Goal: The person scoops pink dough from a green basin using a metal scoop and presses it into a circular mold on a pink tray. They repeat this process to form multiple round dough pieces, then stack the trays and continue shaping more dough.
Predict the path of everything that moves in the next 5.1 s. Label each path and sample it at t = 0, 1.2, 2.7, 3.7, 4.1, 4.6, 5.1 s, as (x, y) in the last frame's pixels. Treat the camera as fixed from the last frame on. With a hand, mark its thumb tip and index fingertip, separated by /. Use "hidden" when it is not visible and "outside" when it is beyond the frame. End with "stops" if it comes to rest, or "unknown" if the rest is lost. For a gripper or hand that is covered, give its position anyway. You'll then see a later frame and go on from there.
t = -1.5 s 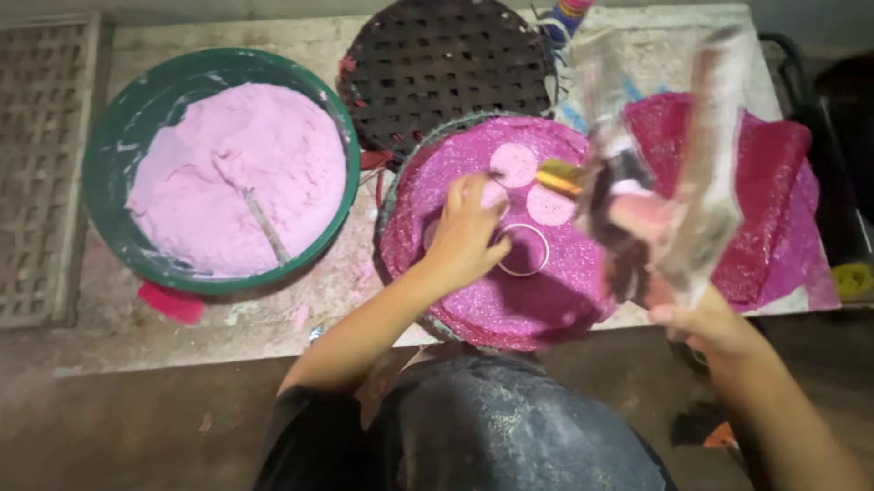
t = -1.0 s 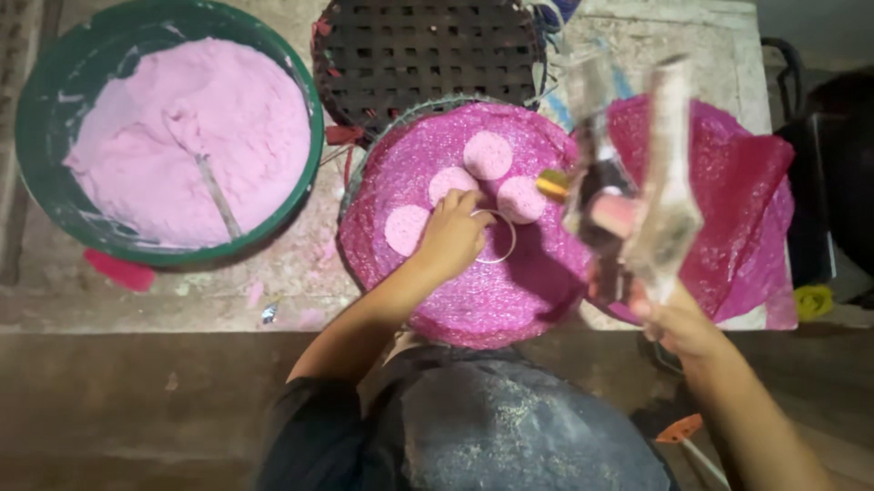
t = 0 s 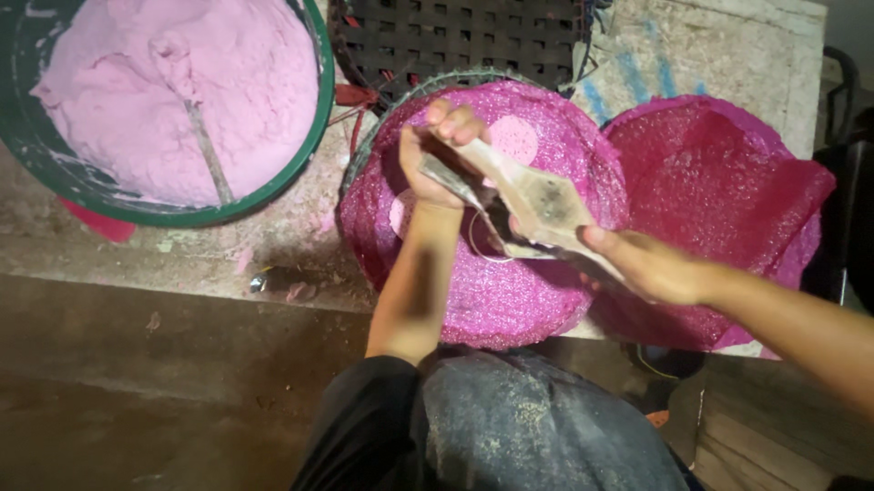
wooden dough press with brass nozzle: (535, 211) (533, 227) (701, 288) (444, 331) (468, 331) (439, 336) (458, 318)
white ring mold: (494, 236) (494, 236) (454, 296) (443, 320) stops
left hand: (403, 133)/(431, 131) (439, 133)/(452, 135) (456, 340)/(445, 267) (250, 285)/(301, 300) (299, 273)/(341, 294) (253, 275)/(304, 295) (299, 249)/(336, 273)
right hand: (593, 231)/(579, 275) (581, 244)/(577, 288) (722, 368)/(655, 297) (501, 327)/(525, 336) (515, 339)/(537, 341) (488, 340)/(507, 343) (509, 317)/(526, 327)

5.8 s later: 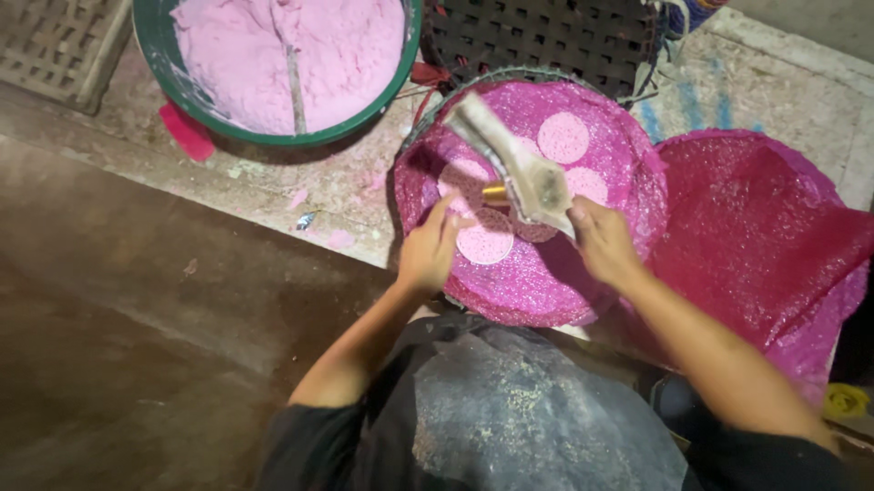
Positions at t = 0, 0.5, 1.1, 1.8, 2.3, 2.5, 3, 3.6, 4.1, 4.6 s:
wooden dough press with brass nozzle: (533, 187) (610, 194) (634, 208) (645, 214) (660, 216) (684, 223) (655, 177) (403, 345) (224, 222) (320, 152)
white ring mold: (483, 236) (486, 234) (487, 238) (485, 238) (526, 271) (463, 214) stops
round tray lined with pink mesh: (530, 199) (530, 199) (530, 199) (530, 199) (530, 199) (530, 199) (533, 196) (519, 183) stops
left hand: (454, 224)/(447, 199) (506, 260)/(465, 206) (509, 267)/(474, 215) (521, 275)/(502, 211) (550, 301)/(546, 226) (458, 246)/(403, 211) (433, 160)/(432, 102) (374, 355)/(410, 316) (183, 200)/(193, 209) (315, 207)/(326, 200)
right hand: (574, 205)/(574, 231) (643, 236)/(599, 249) (662, 256)/(613, 267) (669, 262)/(619, 271) (680, 262)/(633, 265) (691, 280)/(646, 260) (639, 224)/(615, 233) (430, 369)/(459, 311) (348, 270)/(356, 235) (337, 112)/(270, 84)

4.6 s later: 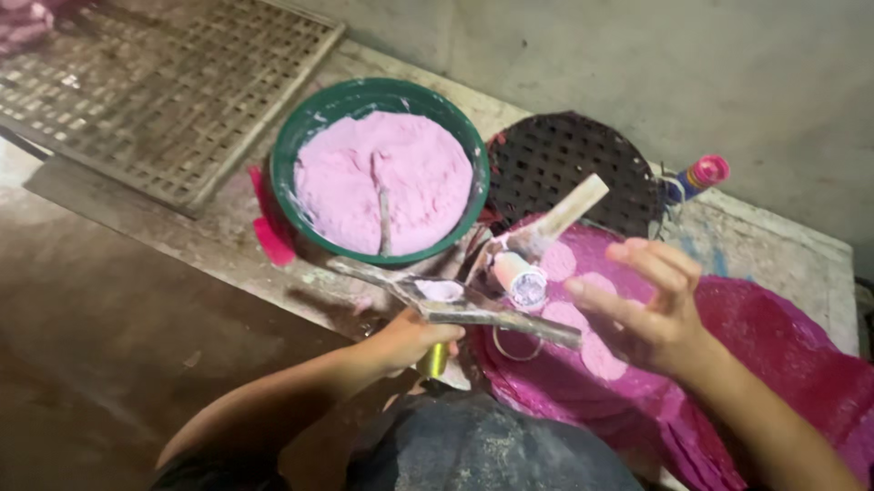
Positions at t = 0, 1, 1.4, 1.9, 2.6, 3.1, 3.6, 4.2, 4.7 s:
wooden dough press with brass nozzle: (464, 291) (207, 141) (204, 106) (283, 147) (290, 111) (309, 162) (301, 152) (259, 106) (255, 85)
thin metal dough scoop: (384, 220) (394, 177) (398, 170) (378, 190) (377, 194) (375, 212) (365, 202) (353, 196) (355, 216)
left hand: (458, 333)/(462, 327) (232, 165)/(228, 154) (214, 110)/(199, 81) (297, 171)/(293, 149) (300, 124)/(268, 70) (325, 182)/(329, 152) (310, 188)/(318, 147) (274, 120)/(253, 72) (257, 94)/(231, 50)
right hand: (571, 292)/(569, 284) (377, 196)/(398, 190) (362, 136)/(359, 134) (366, 186)/(351, 157) (331, 184)/(324, 149) (348, 190)/(343, 177) (328, 171)/(328, 161) (313, 192)/(309, 153) (327, 214)/(320, 183)

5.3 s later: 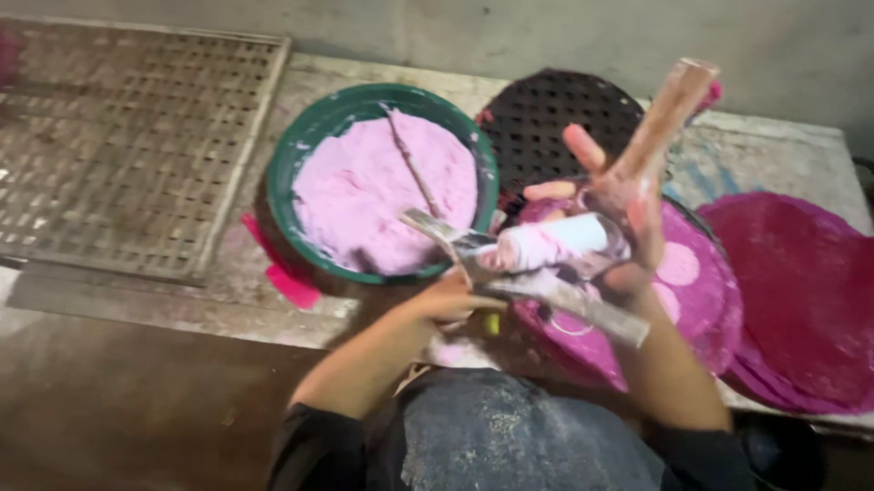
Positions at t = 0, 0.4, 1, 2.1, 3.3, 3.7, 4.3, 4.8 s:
wooden dough press with brass nozzle: (546, 252) (688, 340) (773, 308) (656, 262) (637, 260) (737, 242) (845, 307) (844, 295)
white ring mold: (572, 314) (572, 314) (572, 314) (572, 314) (572, 314) (583, 311) (637, 338) (599, 302)
left hand: (518, 299)/(538, 276) (660, 339)/(663, 308) (698, 289)/(755, 189) (545, 211)/(565, 210) (544, 192)/(577, 191) (624, 332)/(581, 271) (673, 368)/(645, 298) (558, 330)/(531, 292)
right hand: (653, 205)/(598, 135) (782, 387)/(833, 352) (827, 319)/(751, 340) (703, 273)/(699, 303) (681, 278)/(658, 288) (819, 306)/(732, 291) outside/(806, 329) outside/(801, 329)

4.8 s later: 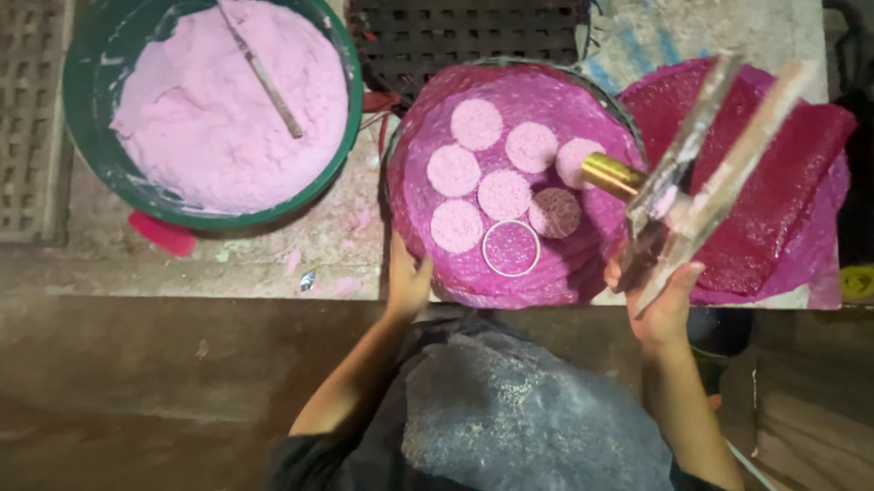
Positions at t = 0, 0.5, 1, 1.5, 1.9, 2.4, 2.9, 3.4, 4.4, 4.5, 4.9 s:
wooden dough press with brass nozzle: (673, 202) (504, 192) (479, 190) (492, 185) (471, 195) (527, 143) (580, 414) (382, 308) (193, 206) (185, 202) (55, 140)
thin metal dough scoop: (265, 78) (265, 78) (265, 78) (265, 78) (265, 78) (265, 78) (265, 78) (265, 78) (265, 78) (265, 78) (250, 47)
left hand: (430, 253)/(400, 218) (364, 115)/(434, 87) (343, 131)/(382, 144) (375, 128)/(403, 145) (347, 136)/(379, 156) (434, 144)/(467, 111) (555, 441)/(588, 405) (317, 312)/(333, 300) (196, 256)/(211, 241) (191, 243)/(205, 229) (98, 148)/(79, 137)
right hand: (705, 272)/(637, 238) (572, 201)/(553, 248) (523, 196)/(540, 226) (532, 191)/(549, 203) (510, 201)/(521, 214) (569, 172)/(588, 161) (654, 437)/(636, 339) (545, 300)/(550, 282) (163, 208)/(99, 214) (159, 177)/(88, 172) (216, 105)/(221, 78)

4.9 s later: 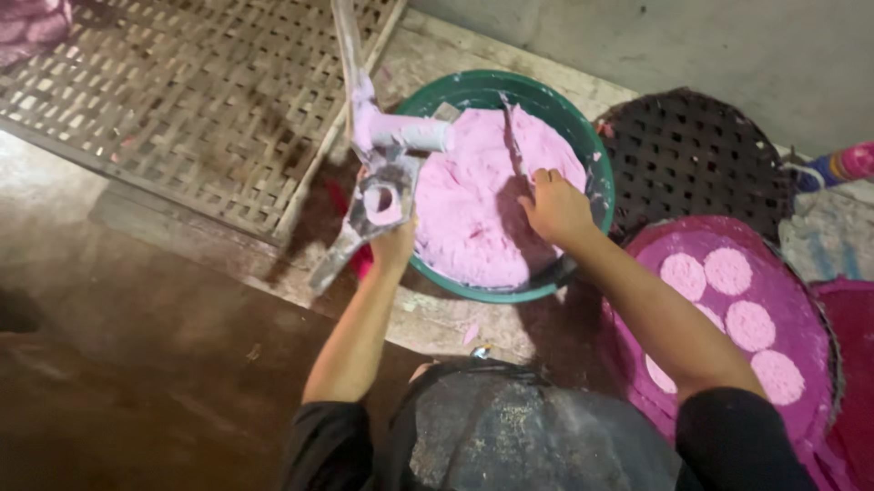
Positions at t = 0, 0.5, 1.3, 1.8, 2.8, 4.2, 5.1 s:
wooden dough press with brass nozzle: (382, 184) (361, 193) (347, 169) (452, 210) (442, 202) (414, 148) (824, 481)
thin metal dough scoop: (516, 147) (515, 150) (490, 181) (542, 210) (518, 220) (517, 273) (859, 345)
left hand: (409, 201)/(400, 188) (393, 206)/(400, 204) (379, 189)/(364, 175) (472, 226)/(468, 180) (452, 210)/(449, 180) (435, 166)/(412, 137) (742, 452)/(753, 411)
right hand: (519, 201)/(532, 182) (525, 155)/(526, 147) (525, 199)/(509, 178) (588, 228)/(568, 217) (625, 259)/(602, 238) (541, 287)/(524, 257) outside

